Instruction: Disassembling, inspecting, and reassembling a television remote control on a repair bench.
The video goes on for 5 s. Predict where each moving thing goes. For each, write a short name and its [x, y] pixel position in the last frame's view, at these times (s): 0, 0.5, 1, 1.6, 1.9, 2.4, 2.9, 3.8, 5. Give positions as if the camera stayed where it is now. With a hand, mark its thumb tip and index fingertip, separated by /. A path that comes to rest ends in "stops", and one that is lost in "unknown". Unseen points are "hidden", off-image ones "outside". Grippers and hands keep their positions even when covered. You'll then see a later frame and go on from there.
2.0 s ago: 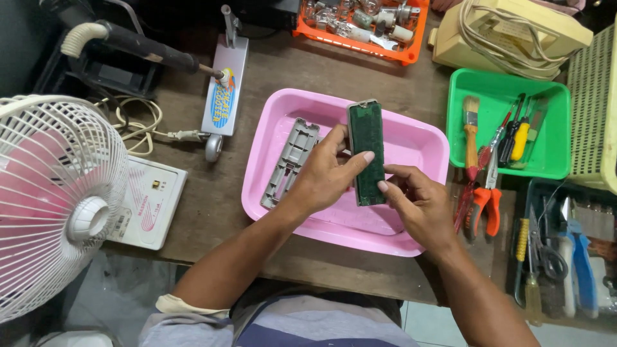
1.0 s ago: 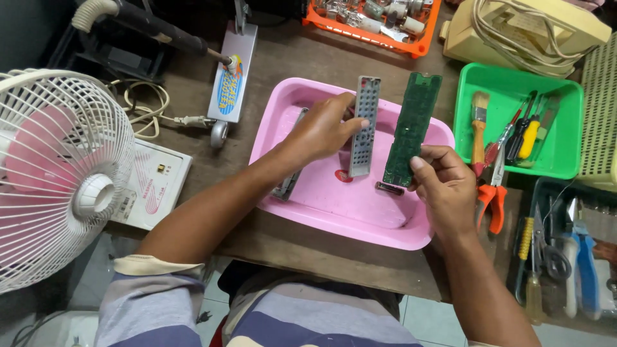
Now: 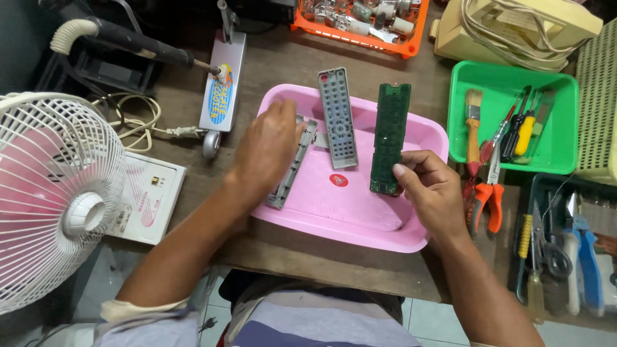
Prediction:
green circuit board: [389, 139] [394, 135] [392, 136] [392, 138] [421, 115] [416, 116] [389, 131] [393, 127] [376, 136]
gray remote back shell: [293, 162] [290, 148] [499, 209] [499, 206] [415, 144] [368, 130] [357, 133] [357, 127] [361, 131]
left hand: [302, 127]/[292, 115] [301, 161]/[281, 136] [539, 200]/[510, 166] [581, 205]/[579, 187] [388, 189]/[400, 145] [358, 117]/[371, 114] [366, 130]/[373, 118] [368, 131]/[373, 112] [374, 137]/[365, 115]
right hand: [398, 168]/[396, 158] [402, 165]/[400, 156] [399, 165]/[401, 161] [408, 168]/[408, 161] [416, 157]/[417, 154] [419, 148]/[419, 134] [396, 157]/[402, 131] [388, 169]/[392, 138] [383, 180]/[383, 152]

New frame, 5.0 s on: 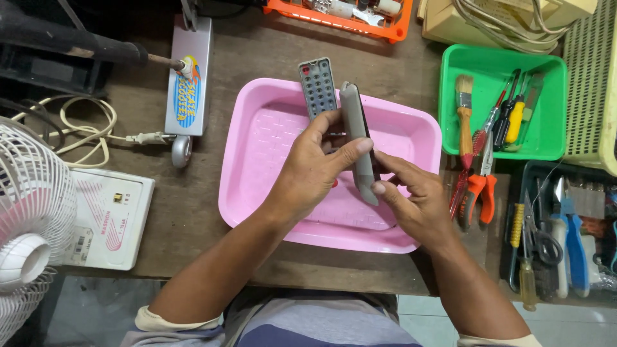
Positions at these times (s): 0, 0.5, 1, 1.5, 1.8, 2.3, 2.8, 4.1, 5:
green circuit board: [367, 135] [355, 127] [343, 120] [330, 112] [334, 110] [338, 123] [334, 134] hidden [372, 132]
left hand: [369, 141]/[355, 113] [358, 135]/[352, 121] [357, 138]/[347, 127] [355, 134]/[353, 122] [351, 136]/[356, 117] [341, 119]/[369, 116] [333, 114]/[359, 118] [353, 130]/[356, 121] [380, 177]/[349, 114]
right hand: [377, 183]/[376, 152] [385, 175]/[367, 151] [382, 187]/[365, 151] [381, 182]/[364, 147] [380, 190]/[370, 154] [386, 190]/[379, 155] [364, 217]/[377, 150] [378, 176]/[365, 157] [382, 177]/[376, 155]

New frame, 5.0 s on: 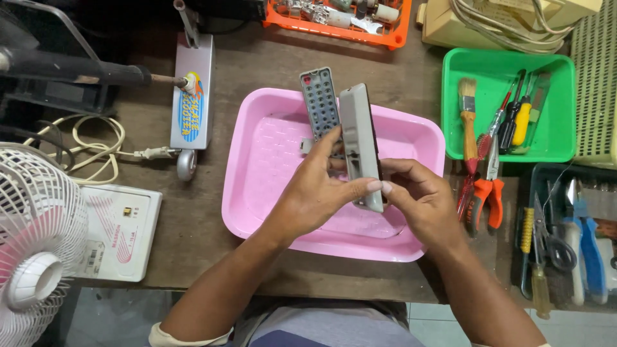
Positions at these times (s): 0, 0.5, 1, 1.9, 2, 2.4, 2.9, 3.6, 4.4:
green circuit board: [374, 143] [368, 141] [365, 139] [365, 140] [366, 140] [365, 140] [367, 142] [357, 146] [344, 142]
gray remote back shell: [361, 147] [356, 147] [354, 145] [357, 146] [357, 146] [355, 144] [356, 144] [347, 149] [336, 147]
left hand: [381, 189]/[350, 125] [368, 181]/[352, 122] [365, 180]/[354, 122] [365, 182]/[355, 122] [367, 182]/[356, 123] [366, 176]/[352, 119] [367, 177]/[351, 121] [365, 173]/[355, 131] [363, 166]/[348, 130]
right hand: [386, 186]/[380, 164] [376, 191]/[378, 158] [378, 190]/[380, 156] [376, 191]/[375, 163] [376, 191]/[375, 163] [372, 216]/[374, 164] [377, 201]/[381, 163] [376, 201]/[372, 162] [375, 198]/[369, 172]

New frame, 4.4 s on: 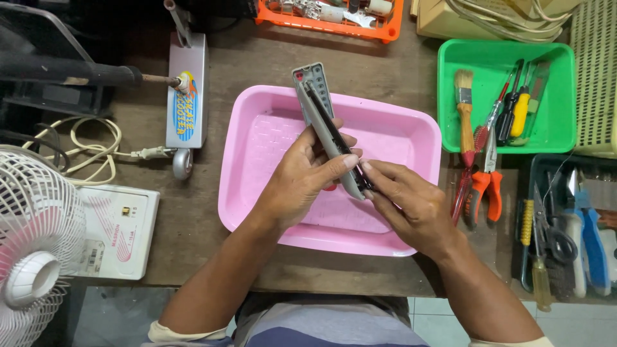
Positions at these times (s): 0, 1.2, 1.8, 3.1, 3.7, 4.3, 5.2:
green circuit board: [335, 136] [300, 117] [289, 121] [280, 120] [272, 116] [280, 123] [285, 127]
gray remote back shell: [328, 142] [291, 126] [281, 130] [273, 128] [265, 125] [275, 129] [279, 137]
red and clear tester screwdriver: [497, 107] [497, 107] [497, 107] [497, 107] [500, 104] [429, 173] [386, 224]
orange-handled pliers: [488, 178] [482, 178] [490, 163] [486, 178] stops
left hand: [355, 160]/[340, 124] [320, 141]/[304, 108] [309, 143]/[295, 112] [304, 142]/[286, 104] [295, 134]/[274, 101] [299, 137]/[281, 108] [312, 147]/[285, 112]
right hand: [368, 191]/[362, 166] [498, 175]/[497, 166] [470, 171]/[471, 167] [512, 86]/[513, 84] [510, 76]/[526, 84] [438, 147]/[425, 146] [369, 206]/[380, 203]

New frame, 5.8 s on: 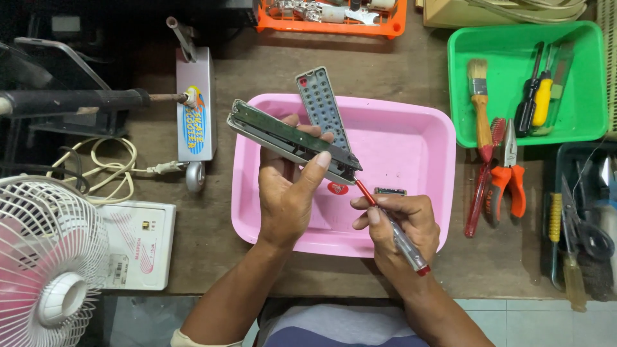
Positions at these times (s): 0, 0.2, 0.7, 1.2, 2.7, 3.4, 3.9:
green circuit board: [297, 136] [297, 135] [300, 137] [299, 136] [316, 144] [324, 150] [338, 158]
gray remote back shell: [291, 147] [291, 147] [294, 149] [293, 147] [310, 153] [317, 157] [331, 164]
red and clear tester screwdriver: [393, 229] [395, 229] [400, 228] [397, 227] [390, 207] [388, 206] [389, 213]
left hand: [329, 159]/[297, 121] [328, 159]/[296, 121] [331, 161]/[298, 121] [329, 159]/[298, 121] [330, 159]/[318, 128] [341, 169]/[330, 133] [355, 183]/[339, 139]
right hand: [373, 212]/[381, 202] [374, 212]/[383, 203] [381, 212]/[389, 203] [382, 213]/[387, 203] [357, 206]/[372, 166] [367, 199]/[368, 178] [362, 226]/[371, 183]

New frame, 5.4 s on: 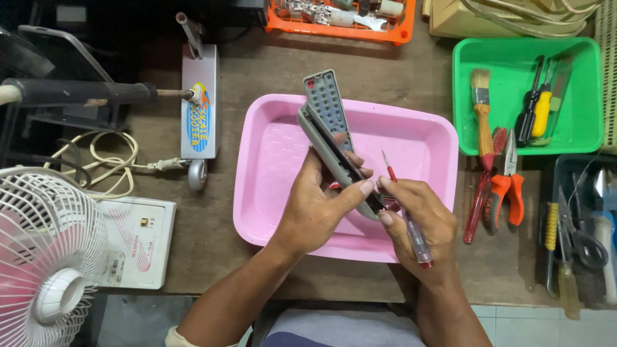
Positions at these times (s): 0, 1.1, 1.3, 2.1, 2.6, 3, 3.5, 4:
green circuit board: [343, 156] [337, 154] [336, 154] [370, 190] [385, 212] [386, 215] [347, 162] [324, 155]
gray remote back shell: [337, 162] [331, 161] [330, 161] [357, 194] [370, 217] [372, 219] [339, 169] [318, 164]
red and clear tester screwdriver: [408, 214] [399, 214] [399, 215] [478, 214] [417, 146] [415, 144] [442, 210] [388, 207]
left hand: [368, 184]/[347, 140] [355, 173]/[341, 138] [357, 175]/[343, 138] [373, 219]/[386, 168] [386, 253]/[403, 193] [385, 250]/[405, 194] [350, 170]/[354, 142] [347, 164]/[330, 141]
right hand: [384, 213]/[385, 183] [374, 208]/[382, 185] [371, 207]/[381, 187] [455, 208]/[430, 185] [384, 162]/[380, 129] [381, 163]/[379, 143] [395, 205]/[410, 177] [360, 197]/[375, 171]

